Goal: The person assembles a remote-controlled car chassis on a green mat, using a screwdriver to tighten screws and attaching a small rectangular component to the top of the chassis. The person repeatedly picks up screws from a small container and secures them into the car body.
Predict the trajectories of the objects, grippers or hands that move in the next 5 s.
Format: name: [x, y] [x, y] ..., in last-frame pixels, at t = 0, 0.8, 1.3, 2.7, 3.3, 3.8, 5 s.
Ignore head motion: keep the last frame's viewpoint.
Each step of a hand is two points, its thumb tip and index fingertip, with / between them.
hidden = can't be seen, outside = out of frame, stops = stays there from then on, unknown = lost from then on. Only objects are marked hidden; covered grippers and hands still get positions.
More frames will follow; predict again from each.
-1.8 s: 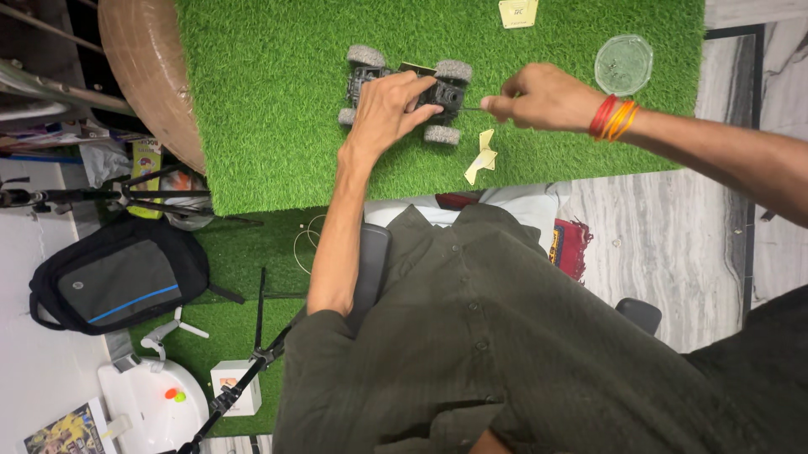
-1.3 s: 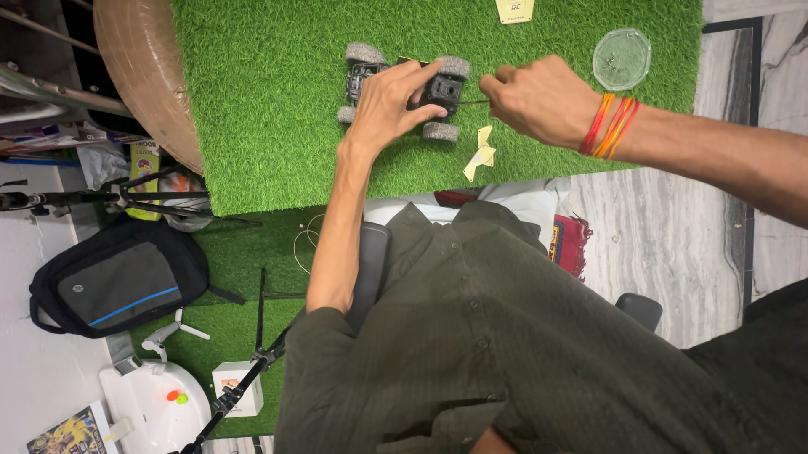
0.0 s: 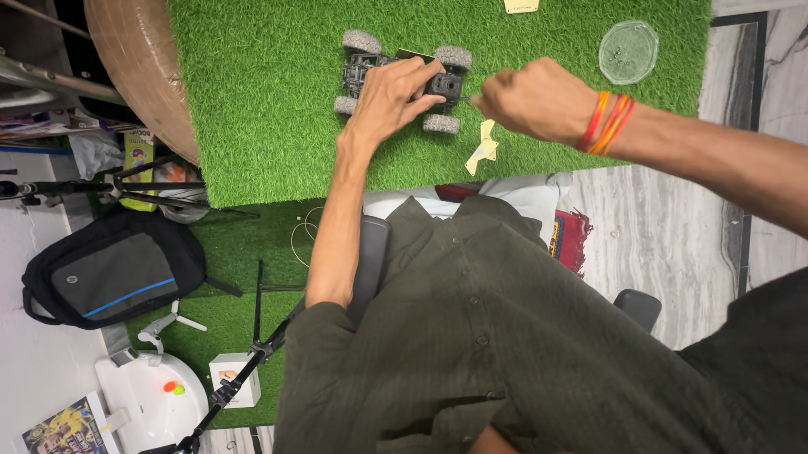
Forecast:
right hand: [483, 108]/[508, 97] [505, 96]/[497, 77] [483, 101]/[511, 115] [480, 112]/[499, 100] [484, 102]/[496, 91] [479, 98]/[490, 94] [479, 109]/[499, 97]

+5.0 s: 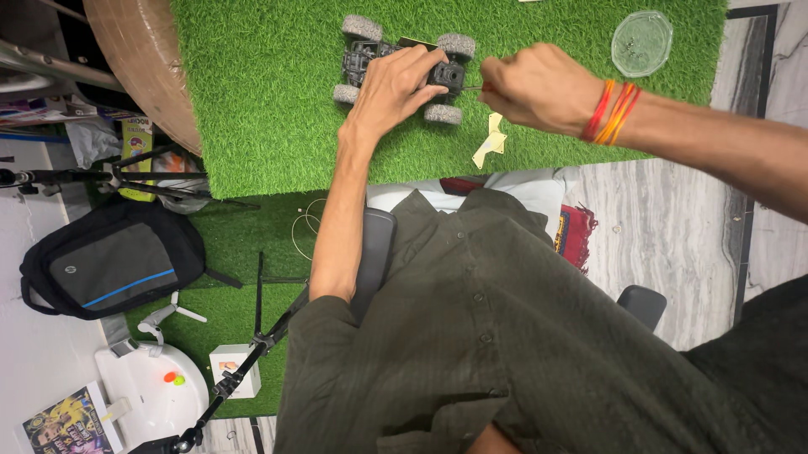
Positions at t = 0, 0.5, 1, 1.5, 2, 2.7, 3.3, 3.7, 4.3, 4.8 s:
black toy car chassis with grey wheels: [404, 71] [405, 71] [409, 73] [409, 73] [409, 73] [422, 73] [423, 70] stops
red-handled screwdriver: [486, 87] [487, 85] [558, 99] [460, 193] [469, 201] [502, 159] [495, 164] [490, 105] [472, 82] [473, 80]
left hand: [443, 93]/[439, 52] [442, 90]/[438, 53] [398, 88]/[407, 70] [436, 180]/[448, 148] [436, 209]/[453, 151] [425, 83]/[409, 63] [436, 85]/[423, 69] stops
right hand: [486, 98]/[507, 84] [483, 85]/[511, 83] [527, 104]/[536, 95] [455, 194]/[448, 173] [454, 207]/[448, 193] [483, 160]/[484, 163] [475, 162]/[476, 161] [470, 106]/[471, 106] [453, 86]/[457, 82] [453, 86]/[453, 84]

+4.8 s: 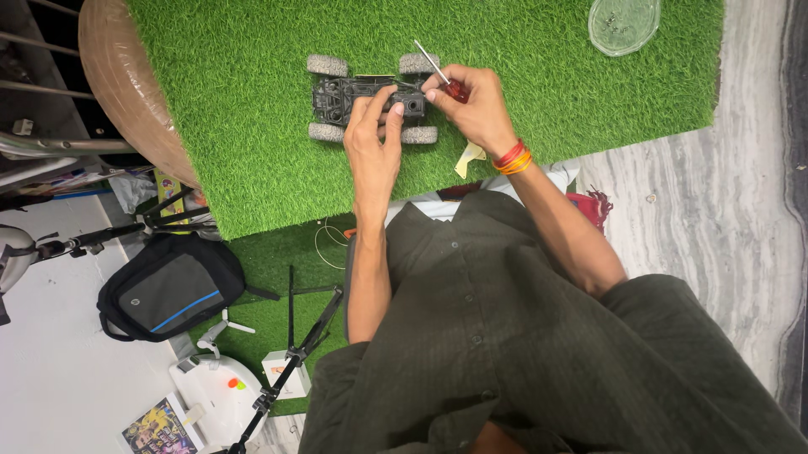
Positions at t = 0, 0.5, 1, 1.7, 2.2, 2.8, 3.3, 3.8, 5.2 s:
red-handled screwdriver: [449, 83] [449, 87] [449, 86] [447, 86] [451, 81] [482, 105] [469, 104] [468, 105] [452, 93]
right hand: [430, 93]/[430, 92] [427, 95]/[427, 94] [428, 91]/[431, 100] [426, 89]/[432, 103] [434, 84]/[436, 82] [473, 112]/[478, 98] [463, 108]/[478, 91] [461, 110]/[476, 94] [439, 110]/[462, 79]

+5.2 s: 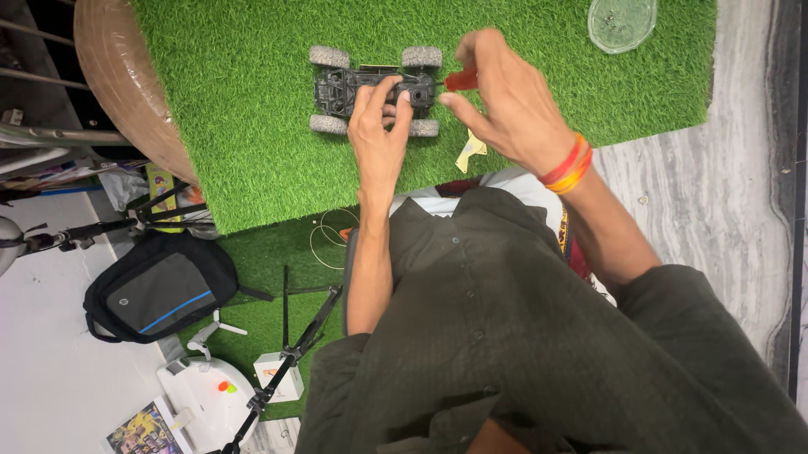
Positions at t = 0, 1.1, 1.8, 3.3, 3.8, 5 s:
red-handled screwdriver: [458, 81] [459, 85] [470, 79] [471, 59] [467, 60] [460, 76]
left hand: [405, 96]/[397, 77] [406, 96]/[399, 77] [411, 92]/[404, 74] [414, 78]/[402, 57] [410, 83]/[398, 57] [408, 91]/[399, 67]
right hand: [446, 97]/[469, 67] [453, 98]/[467, 69] [450, 89]/[484, 68] [461, 72]/[489, 59] [474, 74]/[480, 54] [466, 86]/[487, 81]

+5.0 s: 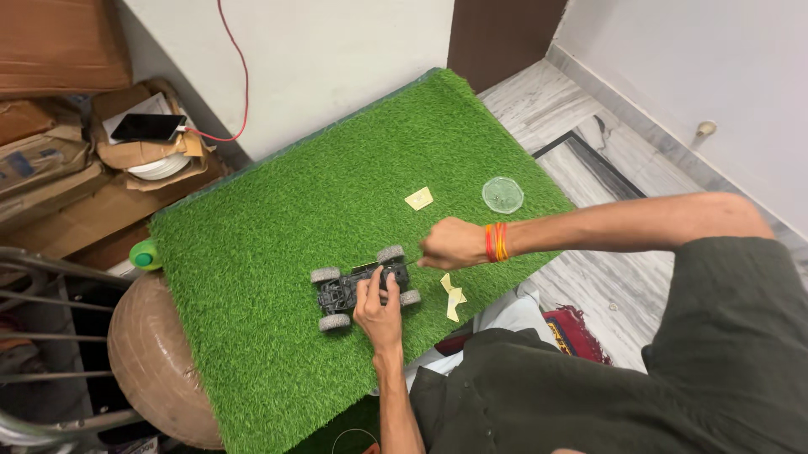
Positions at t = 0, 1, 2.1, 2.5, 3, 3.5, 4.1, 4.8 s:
black toy car chassis with grey wheels: [364, 288] [358, 290] [364, 279] [364, 279] [370, 274] stops
red-handled screwdriver: [420, 261] [422, 250] [423, 244] [425, 246] [410, 213] [521, 232] [520, 196] [516, 187]
right hand: [426, 265]/[438, 258] [421, 257]/[425, 253] [433, 249]/[432, 246] [417, 244]/[422, 247] [415, 218]/[418, 212] [512, 231]/[516, 232] [519, 199]/[517, 194] [512, 192]/[510, 188]

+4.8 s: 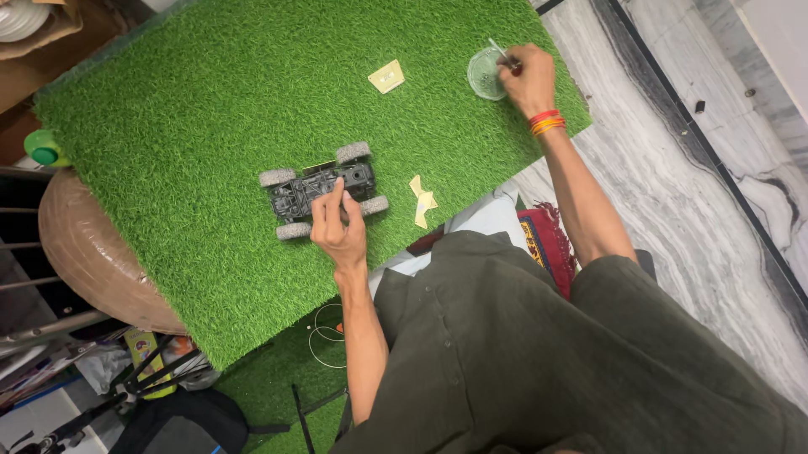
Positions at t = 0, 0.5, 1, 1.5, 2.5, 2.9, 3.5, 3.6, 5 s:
red-handled screwdriver: [510, 61] [519, 83] [499, 124] [503, 141] [522, 154] [525, 155] [525, 161] [516, 158] [508, 94]
left hand: [344, 195]/[338, 179] [343, 197]/[336, 181] [336, 199]/[338, 181] [336, 198]/[337, 180] [335, 204]/[321, 185] [338, 207]/[325, 186] [339, 212]/[327, 190] [336, 212]/[325, 188] [339, 197]/[334, 177]
right hand: [503, 69]/[502, 62] [506, 85]/[506, 83] [489, 119]/[489, 116] [492, 138]/[491, 136] [509, 136]/[506, 137] [511, 141]/[508, 143] [511, 146]/[508, 148] [507, 143]/[502, 145] [500, 88]/[504, 78]

